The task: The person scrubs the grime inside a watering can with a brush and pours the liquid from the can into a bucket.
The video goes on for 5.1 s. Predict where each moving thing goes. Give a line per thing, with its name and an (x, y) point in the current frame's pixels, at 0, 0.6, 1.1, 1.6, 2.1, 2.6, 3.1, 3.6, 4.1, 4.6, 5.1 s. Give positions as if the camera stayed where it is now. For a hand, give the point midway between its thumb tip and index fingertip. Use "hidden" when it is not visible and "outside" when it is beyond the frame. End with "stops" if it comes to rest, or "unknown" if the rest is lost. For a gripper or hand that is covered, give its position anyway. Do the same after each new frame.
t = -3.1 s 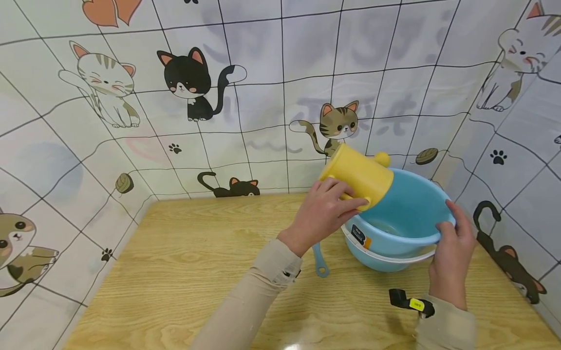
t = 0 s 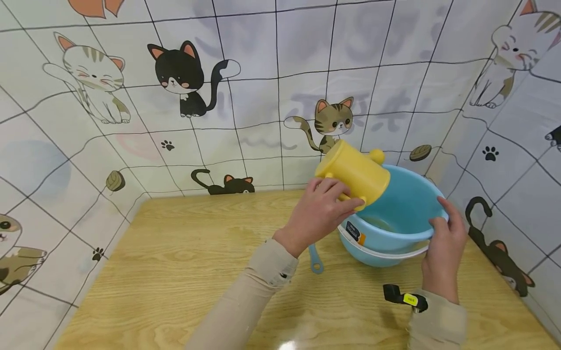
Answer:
yellow watering can: (355, 173) (353, 173) (348, 172) (332, 168) (320, 171) (310, 180) (311, 191) (314, 195) (315, 194) (313, 198) (286, 200)
left hand: (362, 209) (358, 207) (354, 205) (344, 199) (337, 201) (331, 208) (329, 216) (328, 220) (324, 215) (320, 216) (283, 211)

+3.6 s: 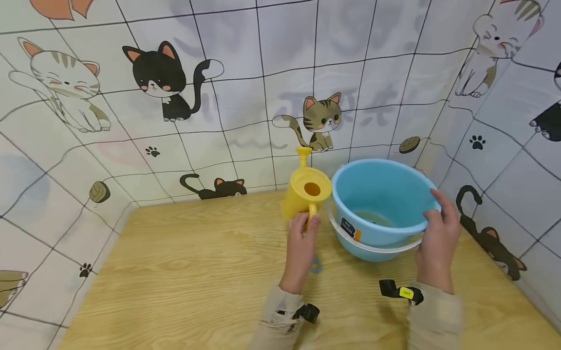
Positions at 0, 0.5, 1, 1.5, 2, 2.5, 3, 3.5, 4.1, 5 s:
yellow watering can: (306, 194) (307, 194) (305, 197) (278, 201) (253, 204) (243, 213) (216, 211) (202, 221) (185, 230) (180, 232)
left hand: (322, 219) (317, 215) (314, 215) (276, 212) (248, 219) (232, 229) (209, 230) (196, 236) (181, 247) (179, 245)

